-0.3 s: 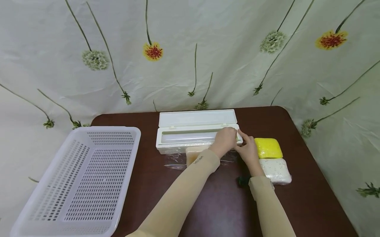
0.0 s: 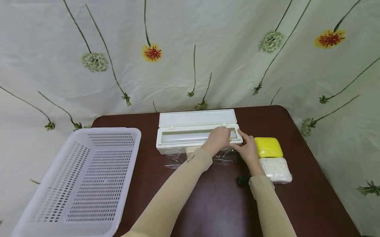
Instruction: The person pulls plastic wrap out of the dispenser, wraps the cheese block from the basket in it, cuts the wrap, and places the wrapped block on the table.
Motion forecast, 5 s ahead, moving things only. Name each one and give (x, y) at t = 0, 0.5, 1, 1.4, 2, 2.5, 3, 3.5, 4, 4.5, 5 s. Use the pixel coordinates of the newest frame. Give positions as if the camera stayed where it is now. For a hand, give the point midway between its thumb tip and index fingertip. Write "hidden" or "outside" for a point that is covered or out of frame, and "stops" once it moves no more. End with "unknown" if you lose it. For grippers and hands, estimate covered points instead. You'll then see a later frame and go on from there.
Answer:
green slide cutter: (215, 140) (201, 141) (176, 142) (159, 145) stops
left hand: (220, 140) (193, 140) (169, 144) (151, 145) (148, 149) (156, 153) (162, 152) (164, 156) (163, 160) (166, 158) (165, 164)
right hand: (227, 137) (225, 136) (225, 136) (225, 136) (225, 136) (228, 142) (223, 147) (220, 152) (220, 154) (218, 154) (218, 157)

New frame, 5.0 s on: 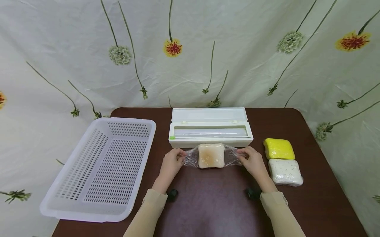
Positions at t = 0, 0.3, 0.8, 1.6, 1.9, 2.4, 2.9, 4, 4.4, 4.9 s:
white and tan cheese block: (211, 156) (212, 163) (214, 176) stops
clear plastic wrap sheet: (211, 157) (212, 164) (214, 177) (214, 180) (215, 180) (213, 178) stops
left hand: (177, 157) (177, 164) (178, 177) (178, 180) (179, 176) (180, 172) (183, 170) (198, 172) (204, 185) (205, 186)
right hand: (229, 154) (232, 162) (236, 176) (235, 178) (235, 172) (228, 168) (218, 170) (209, 180) (207, 182) (208, 183)

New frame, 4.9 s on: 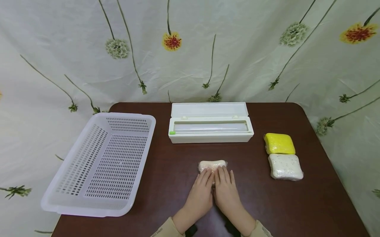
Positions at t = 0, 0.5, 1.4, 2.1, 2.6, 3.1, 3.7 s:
white and tan cheese block: (213, 172) (213, 174) (216, 172) (216, 175) (219, 179) (256, 184) (291, 196)
clear plastic wrap sheet: (213, 172) (213, 174) (216, 172) (216, 176) (219, 179) (256, 184) (291, 196)
left hand: (205, 181) (194, 173) (204, 171) (200, 167) (203, 169) (198, 169) (193, 167)
right hand: (208, 179) (216, 174) (212, 170) (216, 172) (218, 176) (254, 183) (292, 193)

